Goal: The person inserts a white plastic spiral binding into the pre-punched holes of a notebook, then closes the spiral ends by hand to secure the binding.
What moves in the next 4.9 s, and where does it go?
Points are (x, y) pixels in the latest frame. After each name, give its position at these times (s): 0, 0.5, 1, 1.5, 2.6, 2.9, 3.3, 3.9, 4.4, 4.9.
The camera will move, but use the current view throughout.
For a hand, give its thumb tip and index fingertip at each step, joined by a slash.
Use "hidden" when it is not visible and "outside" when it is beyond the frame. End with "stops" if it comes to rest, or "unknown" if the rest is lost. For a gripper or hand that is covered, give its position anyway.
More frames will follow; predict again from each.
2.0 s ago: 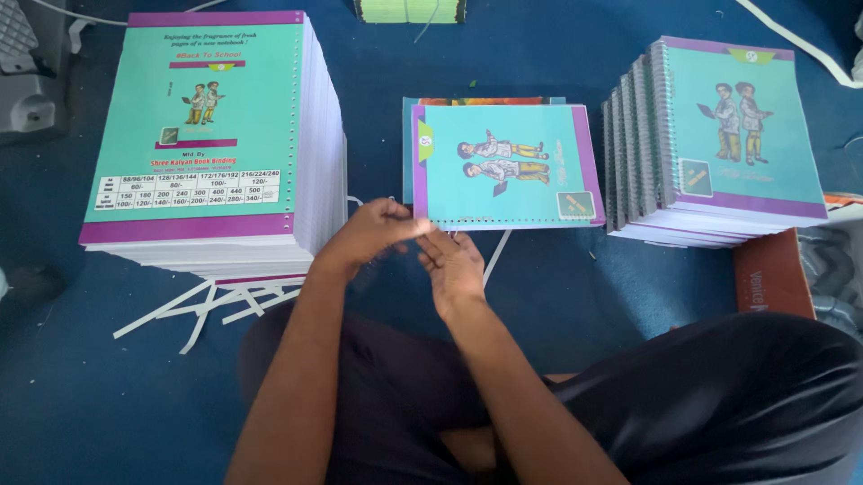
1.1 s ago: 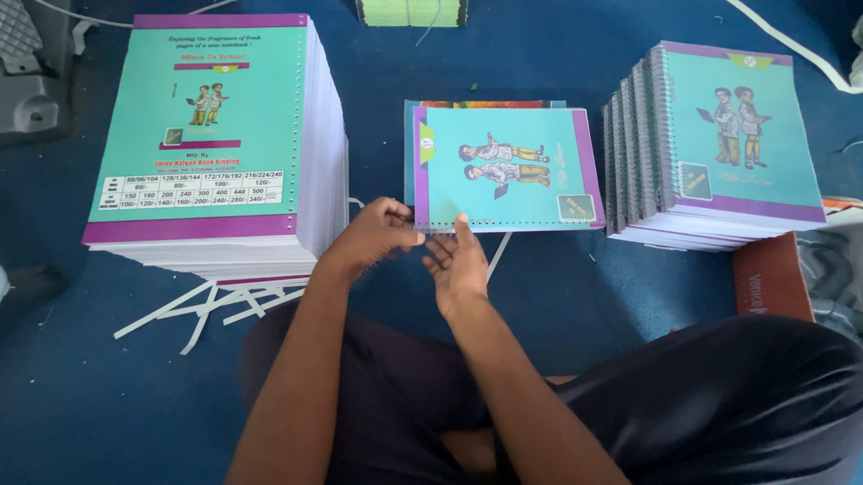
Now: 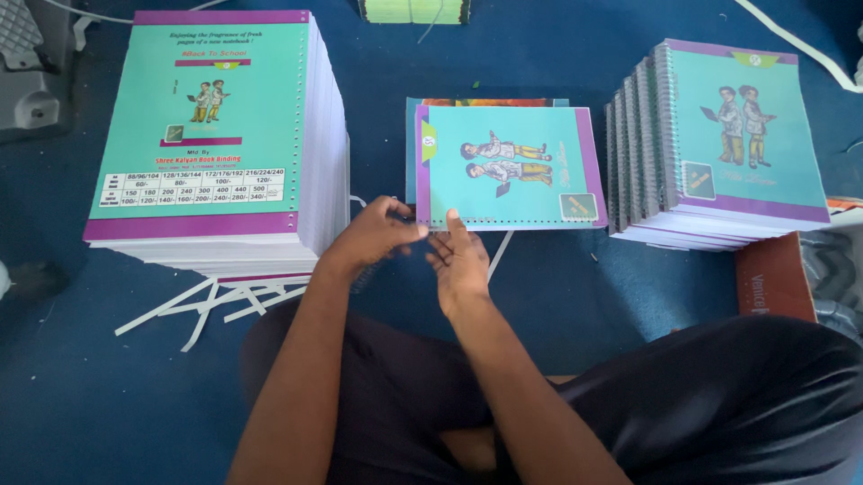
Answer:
left hand: (425, 230)/(408, 216) (424, 226)/(412, 214) (426, 227)/(411, 213) (427, 227)/(410, 213) (426, 227)/(410, 214) (422, 212)/(413, 222) (423, 220)/(410, 217) (423, 212)/(415, 220) (425, 220)/(411, 216) (427, 236)/(412, 212)
right hand: (454, 216)/(448, 226) (442, 218)/(440, 223) (441, 220)/(432, 232) (465, 217)/(444, 229) (447, 220)/(447, 221) (444, 222)/(446, 215) (446, 218)/(443, 219) (452, 227)/(441, 225) (470, 222)/(445, 228) (473, 211)/(458, 220)

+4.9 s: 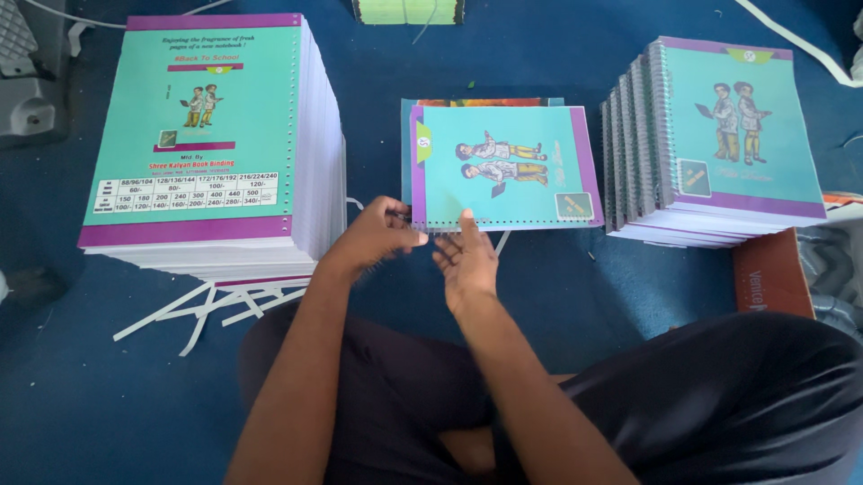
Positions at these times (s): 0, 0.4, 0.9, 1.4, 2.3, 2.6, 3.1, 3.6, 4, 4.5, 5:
left hand: (424, 236)/(409, 213) (423, 215)/(411, 224) (419, 214)/(406, 217) (421, 217)/(408, 221) (427, 221)/(412, 224) (421, 216)/(418, 230) (419, 216)/(417, 229) (395, 198)/(389, 211) (436, 244)/(441, 252) (435, 226)/(427, 223) (443, 214)/(436, 227)
right hand: (470, 211)/(456, 221) (461, 220)/(457, 211) (449, 226)/(458, 214) (446, 222)/(448, 217) (454, 222)/(441, 235) (500, 226)/(469, 226) (505, 229)/(475, 231) (477, 227)/(462, 228) (476, 233)/(476, 233) (478, 220)/(478, 228) (483, 222)/(473, 223)

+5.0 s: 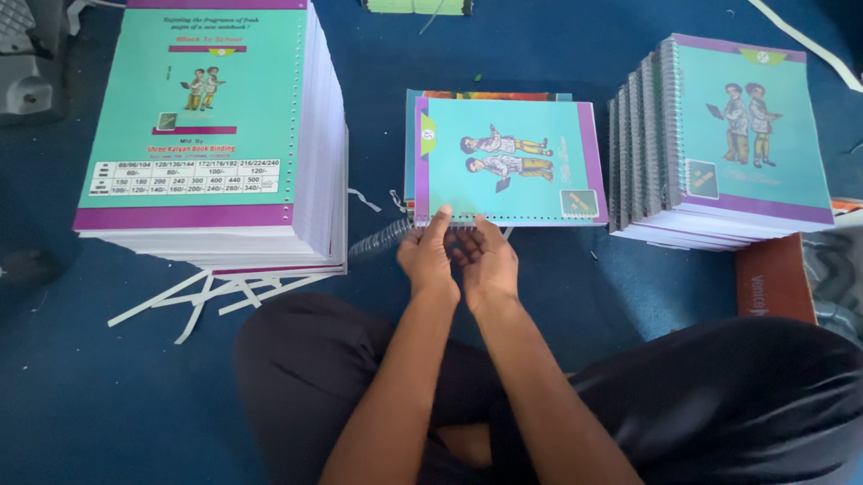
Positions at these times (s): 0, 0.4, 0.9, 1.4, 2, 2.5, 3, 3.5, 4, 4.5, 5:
left hand: (444, 209)/(436, 222) (437, 218)/(430, 222) (423, 219)/(429, 217) (428, 213)/(433, 221) (442, 206)/(439, 228) (433, 220)/(434, 214) (438, 207)/(436, 228) (442, 213)/(436, 222) (430, 211)/(430, 211) (434, 217)/(433, 220) (440, 206)/(432, 229)
right hand: (485, 218)/(474, 219) (481, 212)/(471, 214) (474, 209)/(471, 216) (467, 217)/(471, 224) (483, 234)/(484, 230) (486, 218)/(479, 220) (498, 208)/(481, 210) (484, 210)/(476, 210) (475, 209)/(474, 216) (469, 215)/(470, 217) (484, 229)/(485, 228)

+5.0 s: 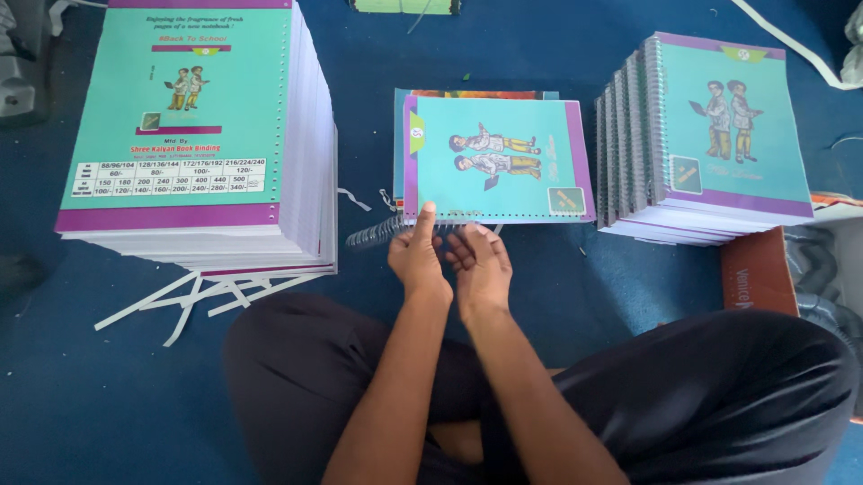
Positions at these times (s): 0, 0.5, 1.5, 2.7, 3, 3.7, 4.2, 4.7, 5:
left hand: (429, 206)/(422, 229) (426, 210)/(421, 223) (426, 215)/(426, 209) (423, 209)/(430, 216) (432, 212)/(430, 222) (431, 205)/(430, 218) (417, 214)/(421, 209) (411, 207)/(422, 211) (428, 212)/(428, 214)
right hand: (473, 228)/(474, 227) (484, 215)/(476, 218) (477, 209)/(470, 222) (463, 214)/(467, 212) (465, 211)/(465, 211) (485, 225)/(481, 223) (489, 199)/(474, 220) (482, 210)/(473, 213) (482, 211)/(472, 210)

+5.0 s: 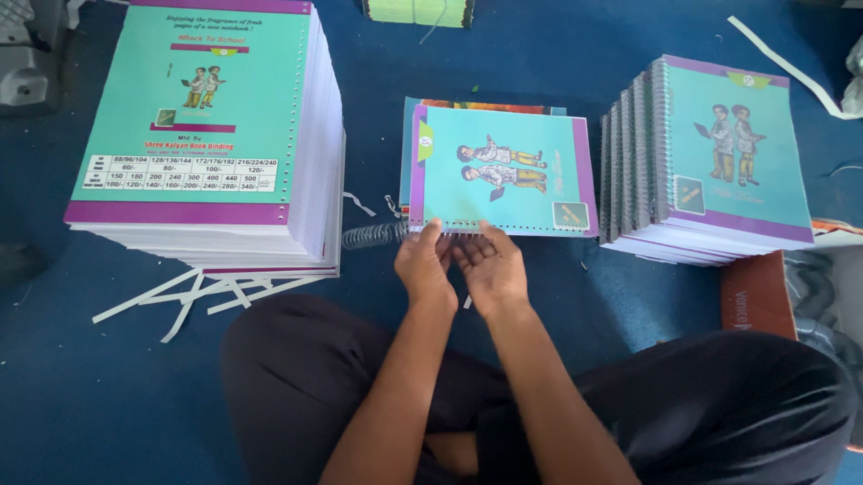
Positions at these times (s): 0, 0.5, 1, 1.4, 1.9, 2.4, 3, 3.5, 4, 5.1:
right hand: (488, 224)/(477, 223) (481, 217)/(473, 228) (473, 223)/(471, 226) (483, 238)/(486, 237) (498, 232)/(498, 235) (501, 215)/(489, 237) (497, 223)/(486, 230) (477, 230)/(479, 223) (480, 233)/(482, 221) (504, 230)/(488, 227)

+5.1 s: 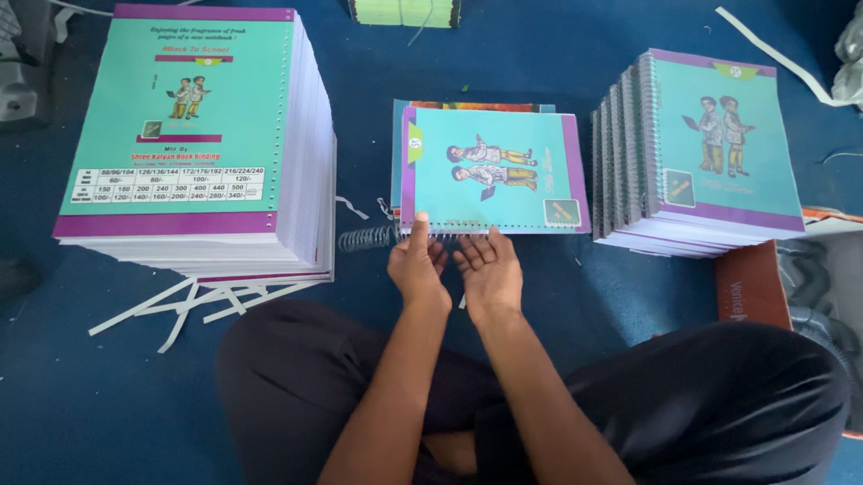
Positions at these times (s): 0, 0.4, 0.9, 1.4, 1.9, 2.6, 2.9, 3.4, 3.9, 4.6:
right hand: (497, 229)/(482, 226) (501, 224)/(486, 223) (502, 217)/(486, 218) (493, 214)/(475, 223) (478, 221)/(473, 228) (500, 224)/(479, 227) (512, 221)/(483, 229) (511, 223)/(491, 220) (486, 227)/(483, 219) (474, 236)/(478, 228)

